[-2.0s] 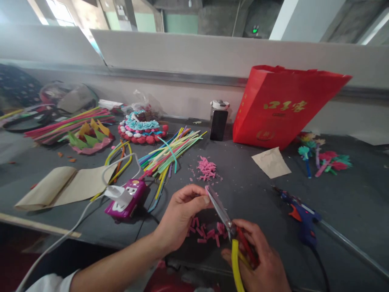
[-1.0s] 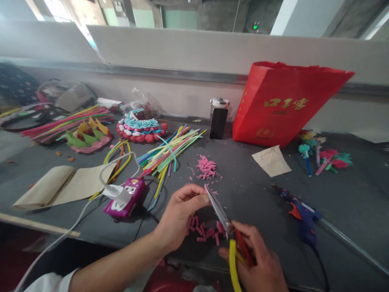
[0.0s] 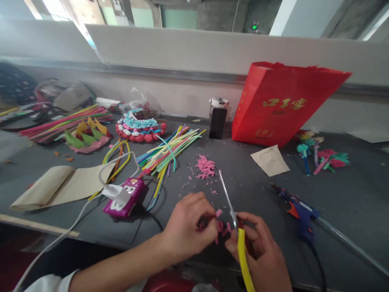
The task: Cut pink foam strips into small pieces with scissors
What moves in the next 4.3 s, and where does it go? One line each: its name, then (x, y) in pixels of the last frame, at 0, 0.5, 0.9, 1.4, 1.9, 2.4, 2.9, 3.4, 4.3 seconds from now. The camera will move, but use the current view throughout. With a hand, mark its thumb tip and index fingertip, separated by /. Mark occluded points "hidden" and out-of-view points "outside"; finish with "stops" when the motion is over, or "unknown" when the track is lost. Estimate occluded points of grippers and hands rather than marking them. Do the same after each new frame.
scissors with yellow and red handles: (235, 221) (238, 218) (241, 219) (239, 221) (231, 228) (226, 230) (226, 231) (228, 227) (229, 225)
small pink foam piece: (218, 214) (226, 231) (227, 231) (227, 230) (207, 191) stops
left hand: (213, 219)/(213, 225) (221, 239)/(220, 246) (224, 240)/(224, 245) (226, 245)/(221, 245) (208, 197)/(206, 200) (206, 196)/(204, 199) stops
right hand: (227, 239)/(236, 220) (226, 232)/(234, 216) (232, 227)/(238, 216) (229, 230)/(238, 217) (225, 244)/(233, 222) (220, 244)/(228, 226) (220, 244)/(226, 227) (221, 240)/(230, 227) (222, 239)/(231, 221)

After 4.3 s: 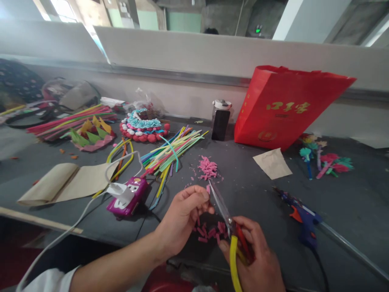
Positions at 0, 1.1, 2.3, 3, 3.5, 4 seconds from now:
scissors with yellow and red handles: (231, 226) (236, 223) (239, 216) (230, 230) (226, 231) (226, 231)
small pink foam piece: (208, 190) (218, 205) (227, 232) (210, 194) (208, 191) (207, 189)
left hand: (209, 194)/(207, 202) (217, 211)/(215, 217) (226, 237)/(224, 241) (211, 197)/(209, 206) (208, 196)/(207, 202) (208, 195)/(208, 200)
right hand: (224, 240)/(233, 223) (225, 235)/(235, 223) (229, 231)/(238, 214) (224, 248)/(231, 226) (220, 247)/(229, 227) (219, 247)/(228, 229)

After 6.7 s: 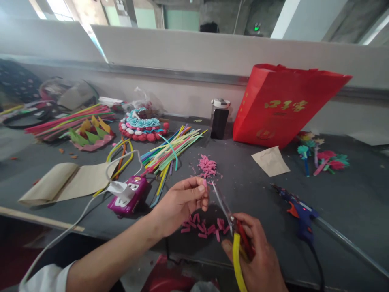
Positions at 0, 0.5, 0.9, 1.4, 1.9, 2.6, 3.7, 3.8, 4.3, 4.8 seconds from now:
scissors with yellow and red handles: (232, 223) (228, 224) (228, 225) (279, 199) (331, 215) (323, 217) (230, 228) (228, 227) (230, 226) (235, 222)
small pink foam piece: (205, 186) (207, 188) (207, 187) (210, 190) (215, 197) (215, 195) (208, 188) (207, 187) (207, 188) (210, 190)
left hand: (207, 189)/(206, 190) (210, 194)/(211, 194) (210, 193)/(209, 196) (211, 195)/(210, 196) (215, 200)/(215, 203) (215, 199)/(214, 200) (210, 194)/(211, 197) stops
right hand: (228, 239)/(234, 220) (224, 242)/(230, 220) (223, 239)/(229, 223) (275, 212)/(288, 202) (321, 223)/(335, 223) (314, 227)/(328, 224) (228, 250)/(231, 223) (227, 249)/(230, 222) (222, 243)/(232, 222) (225, 233)/(235, 220)

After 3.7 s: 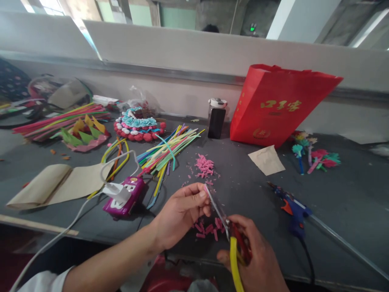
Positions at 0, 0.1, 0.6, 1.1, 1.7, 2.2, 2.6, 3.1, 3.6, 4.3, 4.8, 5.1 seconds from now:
scissors with yellow and red handles: (227, 227) (226, 226) (227, 225) (232, 221) (230, 215) (224, 217) (225, 218) (228, 220) stops
left hand: (208, 194)/(209, 197) (207, 194)/(208, 197) (208, 194)/(208, 200) (209, 195)/(209, 198) (208, 192)/(204, 185) (206, 191)/(202, 188) (207, 191)/(203, 196) stops
right hand: (226, 249)/(228, 223) (225, 248)/(228, 222) (220, 243)/(230, 221) (223, 233)/(232, 220) (224, 227)/(230, 215) (220, 233)/(226, 217) (221, 233)/(226, 217) (222, 234)/(230, 217) (220, 231)/(229, 217) (221, 232)/(228, 220) (221, 230)/(230, 220) (219, 233)/(228, 220)

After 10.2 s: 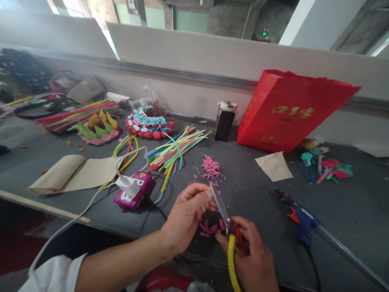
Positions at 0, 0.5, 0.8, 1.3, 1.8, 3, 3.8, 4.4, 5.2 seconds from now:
scissors with yellow and red handles: (229, 224) (229, 224) (229, 224) (229, 225) (230, 224) (253, 221) (244, 221) (229, 194) (226, 211)
left hand: (213, 192)/(210, 194) (213, 192)/(210, 195) (212, 193)/(209, 195) (214, 194)/(212, 196) (214, 193)/(211, 195) (225, 229)/(233, 221) (220, 214)/(224, 221) (213, 192)/(212, 184) (212, 183)/(208, 182)
right hand: (222, 233)/(232, 222) (222, 234)/(232, 222) (222, 234)/(232, 222) (222, 236)/(231, 225) (221, 237)/(233, 223) (239, 227)/(249, 221) (233, 228)/(242, 218) (220, 202)/(229, 196) (219, 221)/(229, 208)

